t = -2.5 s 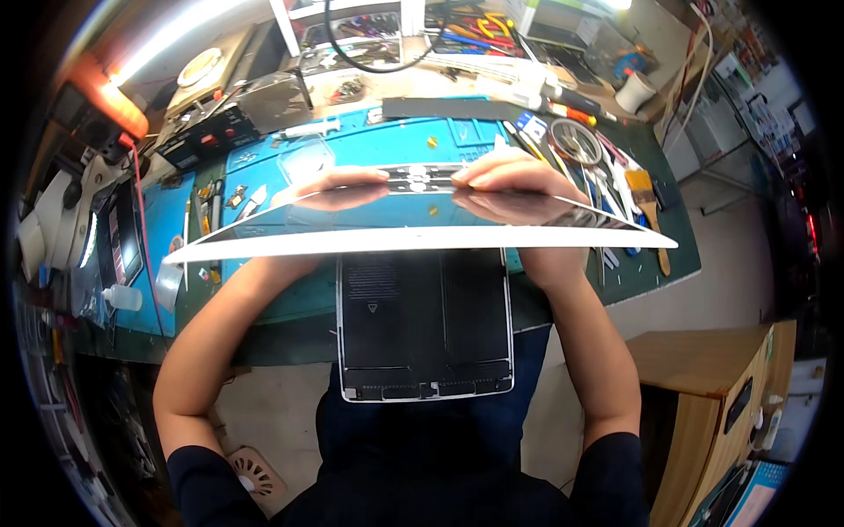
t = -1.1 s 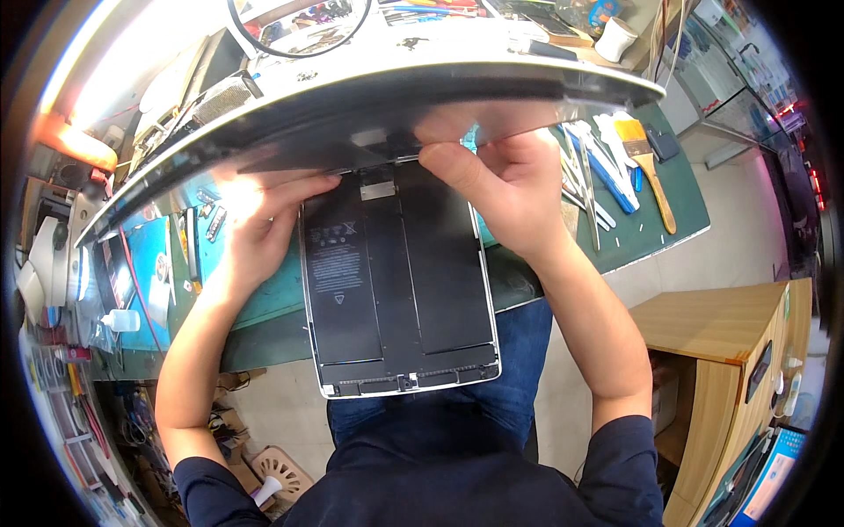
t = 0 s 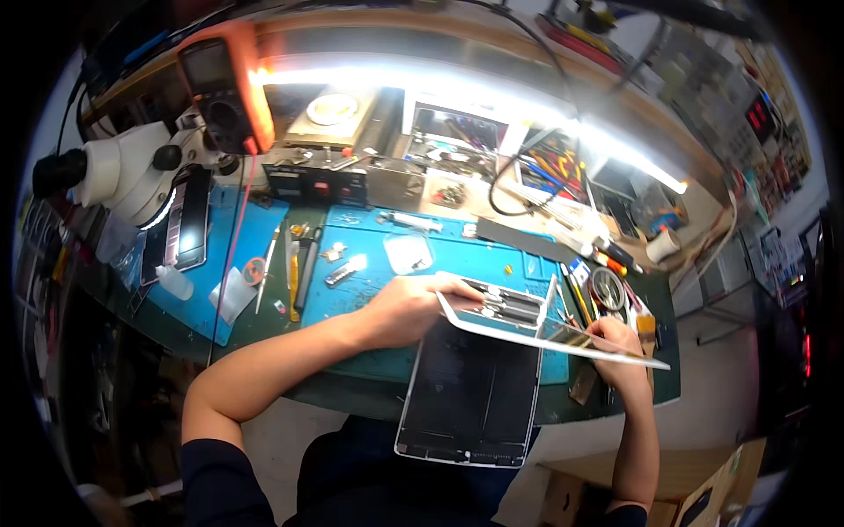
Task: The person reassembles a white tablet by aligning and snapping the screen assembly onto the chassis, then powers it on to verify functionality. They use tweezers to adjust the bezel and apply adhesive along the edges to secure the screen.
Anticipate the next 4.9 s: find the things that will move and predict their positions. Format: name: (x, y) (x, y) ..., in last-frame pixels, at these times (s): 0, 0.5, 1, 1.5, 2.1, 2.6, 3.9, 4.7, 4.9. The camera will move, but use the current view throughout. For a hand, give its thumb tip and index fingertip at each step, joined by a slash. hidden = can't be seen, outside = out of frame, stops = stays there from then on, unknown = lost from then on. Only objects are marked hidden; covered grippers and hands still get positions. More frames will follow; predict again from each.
white tablet screen assembly: (541, 337) (555, 363) (550, 368) (553, 370) (552, 369) (523, 370) (518, 367) stops
silver precision screwdriver: hidden (536, 261) (469, 233) (464, 226) (472, 221) (625, 345) hidden hidden hidden
left hand: (457, 314)/(485, 304) (473, 326)/(490, 311) (466, 331)/(488, 313) (463, 332)/(487, 313) (463, 330)/(489, 312) (459, 322)/(481, 304) (450, 337)/(481, 307) stops
right hand: (595, 333)/(602, 332) (555, 260)/(564, 242) (474, 237)/(473, 216) (468, 229)/(460, 200) (479, 229)/(472, 197) (628, 349)/(653, 327) (504, 399)/(511, 377) (513, 379)/(519, 365) (512, 379)/(521, 364)

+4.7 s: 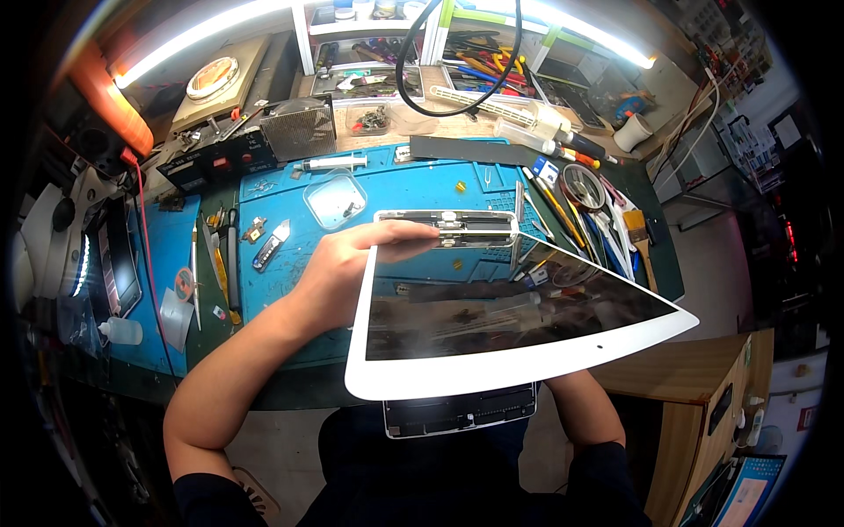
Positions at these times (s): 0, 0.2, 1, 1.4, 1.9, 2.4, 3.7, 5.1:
white tablet screen assembly: (496, 310) (496, 310) (495, 312) (498, 315) (498, 319) (497, 319) (495, 315) (478, 299)

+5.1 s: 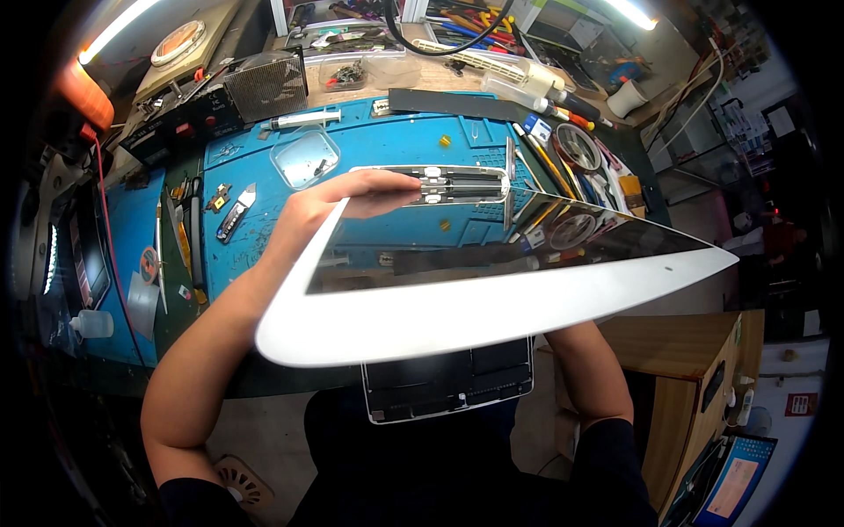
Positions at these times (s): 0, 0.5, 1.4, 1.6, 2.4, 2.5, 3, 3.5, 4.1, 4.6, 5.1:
white tablet screen assembly: (468, 263) (464, 271) (440, 145) (436, 136) (443, 159) (443, 161) (443, 166) (443, 169) (446, 235) (446, 265) (447, 281)
left hand: (398, 232)/(418, 190) (397, 234)/(415, 191) (350, 212)/(410, 203) (349, 213)/(408, 204) (355, 209)/(407, 202) (355, 210)/(405, 203) (358, 210)/(407, 201) (355, 209)/(408, 200) (366, 214)/(397, 189) (392, 209)/(392, 164) (385, 206)/(389, 167)
right hand: (477, 269)/(478, 248) (482, 269)/(480, 252) (473, 224)/(485, 192) (479, 222)/(488, 195) (483, 220)/(495, 198) (482, 220)/(495, 198) (481, 221)/(495, 197) (482, 222)/(492, 201) (489, 231)/(493, 212) (483, 257)/(486, 241) (475, 252)/(481, 239)

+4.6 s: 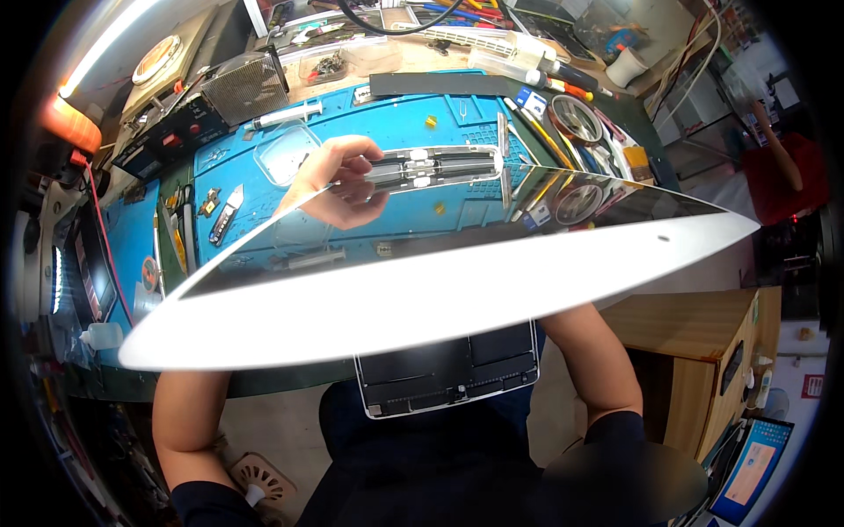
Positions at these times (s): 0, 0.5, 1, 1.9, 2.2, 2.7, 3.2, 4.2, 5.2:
white tablet screen assembly: (442, 250) (446, 267) (447, 275) (423, 129) (422, 137) (425, 171) (430, 164) (507, 262) (527, 274)
silver precision screwdriver: hidden hidden hidden (468, 196) (465, 197) (465, 196) (464, 198) (632, 123) (325, 94)
left hand: (383, 197)/(377, 151) (378, 195)/(376, 155) (380, 194)/(378, 158) (357, 207)/(399, 192) (351, 208)/(396, 195) (360, 208)/(399, 192) (349, 209)/(397, 198) (384, 212)/(399, 180) (395, 225)/(408, 186)
right hand: (482, 240)/(481, 222) (474, 235)/(478, 222) (481, 232)/(481, 221) (475, 204)/(469, 169) (478, 208)/(468, 171) (476, 201)/(475, 171) (478, 201)/(470, 171) (646, 128)/(655, 105) (341, 94)/(302, 67)

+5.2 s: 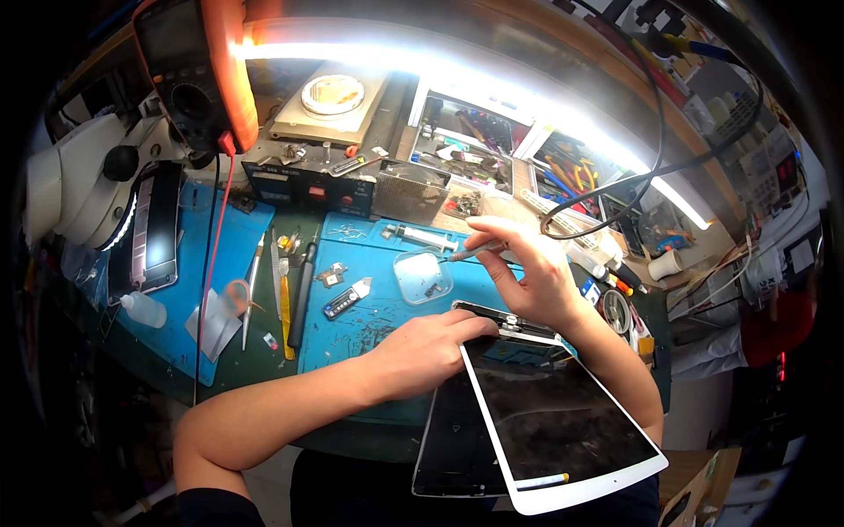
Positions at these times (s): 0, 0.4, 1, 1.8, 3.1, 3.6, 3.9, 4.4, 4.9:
white tablet screen assembly: (554, 422) (550, 415) (538, 407) (534, 407) (528, 409) (539, 397) (552, 401) stops
silver precision screwdriver: (477, 250) (634, 334) hidden hidden hidden hidden hidden hidden hidden
left hand: (474, 361)/(494, 336) (480, 346)/(493, 332) (467, 363)/(492, 334) (465, 356)/(491, 331) (452, 357)/(488, 330) (479, 341)/(490, 327) stops
right hand: (485, 253)/(474, 221) (641, 339)/(662, 314) (526, 419)/(542, 405) (509, 414)/(516, 400) (494, 424)/(508, 392) (508, 414)/(516, 396) (506, 395)/(508, 381) (515, 402)/(508, 372) (501, 399)/(503, 381)

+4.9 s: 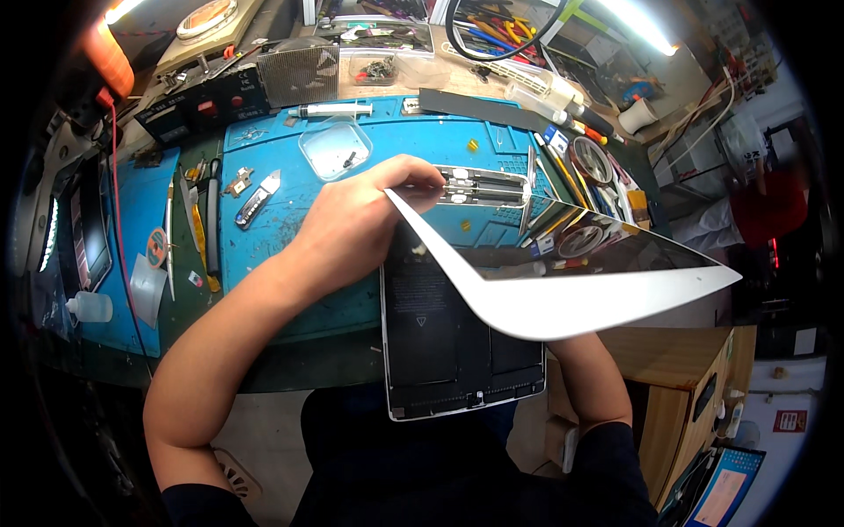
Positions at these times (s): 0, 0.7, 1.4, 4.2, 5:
white tablet screen assembly: (541, 261) (529, 273) (521, 285) (507, 293) (530, 258)
left hand: (423, 205)/(433, 187) (423, 226)/(438, 191) (417, 227)/(436, 190) (412, 227)/(433, 188) (421, 224)/(435, 190)
right hand: (485, 285)/(481, 263) (491, 258)/(497, 239) (489, 248)/(496, 227) (497, 246)/(505, 228) (487, 268)/(496, 253)

